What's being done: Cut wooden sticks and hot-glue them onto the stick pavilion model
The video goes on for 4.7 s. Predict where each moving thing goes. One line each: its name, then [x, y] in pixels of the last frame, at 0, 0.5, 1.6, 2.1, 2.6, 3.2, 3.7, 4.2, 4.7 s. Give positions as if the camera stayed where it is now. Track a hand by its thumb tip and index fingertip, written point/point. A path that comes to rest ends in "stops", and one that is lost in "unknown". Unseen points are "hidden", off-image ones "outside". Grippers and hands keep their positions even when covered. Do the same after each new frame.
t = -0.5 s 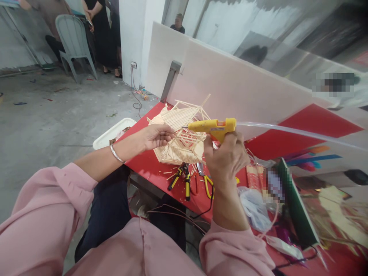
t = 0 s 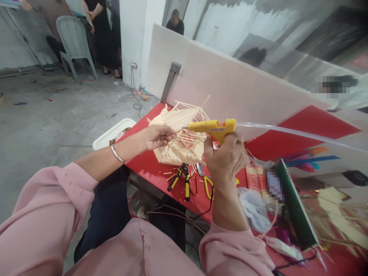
yellow hot glue gun: [217, 129] [218, 129] [220, 129] [215, 128] [215, 126] [249, 164] [228, 195] [205, 198] [222, 203]
thin wooden stick piece: [176, 132] [176, 132] [175, 130] [175, 133] [174, 132] [142, 144] [173, 182] [184, 182] [185, 180]
left hand: [173, 132]/[174, 132] [174, 132]/[174, 131] [172, 128]/[172, 130] [173, 133]/[174, 133] [173, 132]/[174, 133] [146, 145]/[147, 145] [175, 185]/[173, 184] [188, 187]/[184, 185] [189, 183]/[186, 182]
right hand: [209, 137]/[222, 131] [210, 136]/[222, 131] [210, 136]/[224, 130] [207, 136]/[221, 129] [209, 136]/[223, 126] [221, 163]/[248, 166] [232, 211]/[234, 207] [224, 209]/[216, 202] [236, 205]/[232, 197]

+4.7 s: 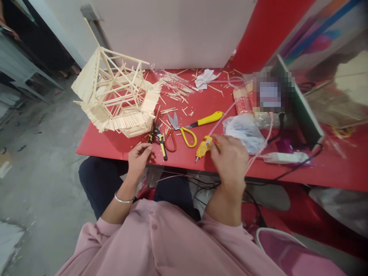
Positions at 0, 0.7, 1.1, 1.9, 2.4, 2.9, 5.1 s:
thin wooden stick piece: [149, 145] [134, 148] [128, 149] [138, 144] [135, 143] [134, 143] [133, 147]
left hand: [152, 146]/[152, 146] [135, 150]/[136, 149] [129, 151]/[132, 150] [138, 145]/[139, 145] [135, 146]/[136, 145] [133, 145]/[136, 144] [133, 149]/[135, 147]
right hand: [212, 143]/[209, 137] [166, 136]/[165, 134] [155, 142]/[155, 142] [170, 133]/[172, 133] [160, 139]/[160, 139] [151, 139]/[151, 137] [168, 121]/[170, 119]

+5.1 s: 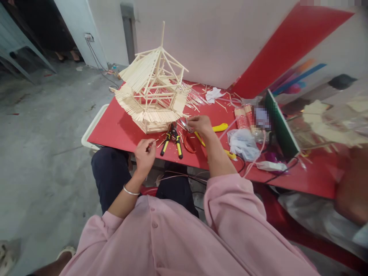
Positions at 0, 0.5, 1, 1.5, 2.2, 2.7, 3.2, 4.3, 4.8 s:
thin wooden stick piece: [155, 141] [178, 153] [150, 124] [140, 100] [140, 97] [159, 136] [159, 139] [165, 139] [142, 107]
short wooden stick: [187, 120] [181, 151] [158, 120] [145, 98] [145, 96] [172, 127] hidden hidden hidden
short wooden stick: hidden hidden hidden hidden hidden hidden hidden [179, 138] [148, 102]
left hand: [155, 143]/[157, 142] [184, 154]/[178, 161] [151, 121]/[149, 129] [143, 98]/[138, 100] [142, 97]/[138, 98] [158, 138]/[158, 141] [158, 140]/[157, 143] [168, 139]/[169, 142] [146, 104]/[142, 113]
right hand: [189, 122]/[188, 121] [179, 152]/[177, 149] [160, 127]/[157, 115] [151, 108]/[145, 93] [150, 105]/[143, 91] [177, 131]/[174, 127] [186, 133]/[184, 132] [181, 137]/[178, 138] [154, 108]/[147, 100]

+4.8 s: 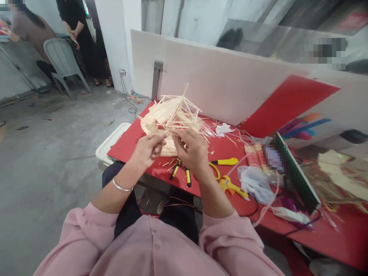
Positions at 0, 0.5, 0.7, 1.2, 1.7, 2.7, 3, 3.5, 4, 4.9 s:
thin wooden stick piece: [164, 136] [163, 128] [163, 127] [163, 125] [162, 125] [163, 125] [156, 126] [145, 135] [151, 141] [149, 146]
short wooden stick: [170, 133] [165, 127] [165, 126] [166, 125] [167, 123] [167, 124] [175, 128] [162, 136] [155, 138] [153, 144]
left hand: [168, 134]/[164, 140] [164, 126]/[163, 128] [164, 125]/[163, 128] [165, 123]/[162, 126] [164, 124]/[162, 127] [164, 124]/[164, 126] [152, 125]/[154, 127] [148, 135]/[146, 138] [153, 138]/[153, 144] [153, 146]/[151, 146]
right hand: [174, 138]/[170, 131] [170, 134]/[165, 124] [169, 134]/[164, 124] [170, 134]/[164, 123] [170, 134]/[166, 119] [171, 134]/[167, 120] [177, 133]/[173, 123] [166, 142]/[161, 136] [158, 143]/[153, 136] [155, 146]/[150, 141]

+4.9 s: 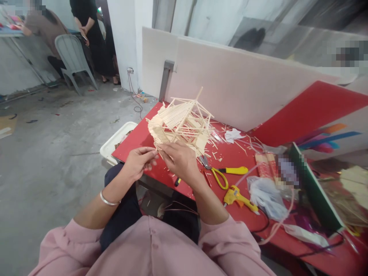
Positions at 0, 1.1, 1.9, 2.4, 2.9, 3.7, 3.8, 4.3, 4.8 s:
thin wooden stick piece: [156, 150] [173, 131] [171, 129] [172, 134] [171, 132] stops
short wooden stick: [160, 149] [176, 131] [176, 130] [178, 131] [175, 132] stops
left hand: [160, 151]/[158, 151] [174, 130]/[173, 132] [170, 127]/[171, 130] [175, 134]/[171, 136] [175, 132]/[170, 138] [171, 132]/[172, 132] stops
right hand: [162, 151]/[157, 145] [178, 138]/[174, 127] [178, 138]/[174, 127] [178, 136]/[176, 128] [180, 136]/[174, 134] [176, 139]/[173, 129] stops

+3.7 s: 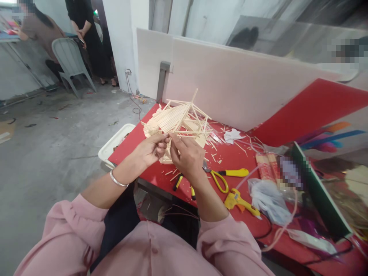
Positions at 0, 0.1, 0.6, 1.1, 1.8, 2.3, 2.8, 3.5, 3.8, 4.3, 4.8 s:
thin wooden stick piece: [167, 135] [167, 135] [167, 134] [166, 135] [167, 136] [172, 158] [200, 175] [209, 167] [215, 175] [203, 181] [166, 172]
short wooden stick: hidden hidden hidden hidden hidden hidden hidden [218, 158] [220, 173] [208, 180] [193, 179]
left hand: [167, 136]/[167, 137] [167, 136]/[167, 137] [165, 134]/[167, 134] [167, 134]/[168, 135] [167, 136]/[167, 137] [171, 161]/[173, 162] [204, 176]/[199, 176] [214, 169]/[208, 170] [218, 176]/[213, 178] [208, 183]/[202, 184] [168, 174]/[169, 174]
right hand: [172, 143]/[169, 133] [172, 143]/[169, 133] [172, 143]/[169, 132] [172, 143]/[169, 132] [171, 144]/[168, 133] [184, 176]/[178, 169] [235, 165]/[230, 164] [221, 159]/[217, 159] [224, 174]/[217, 171] [210, 180]/[206, 170] [196, 179]/[192, 175]

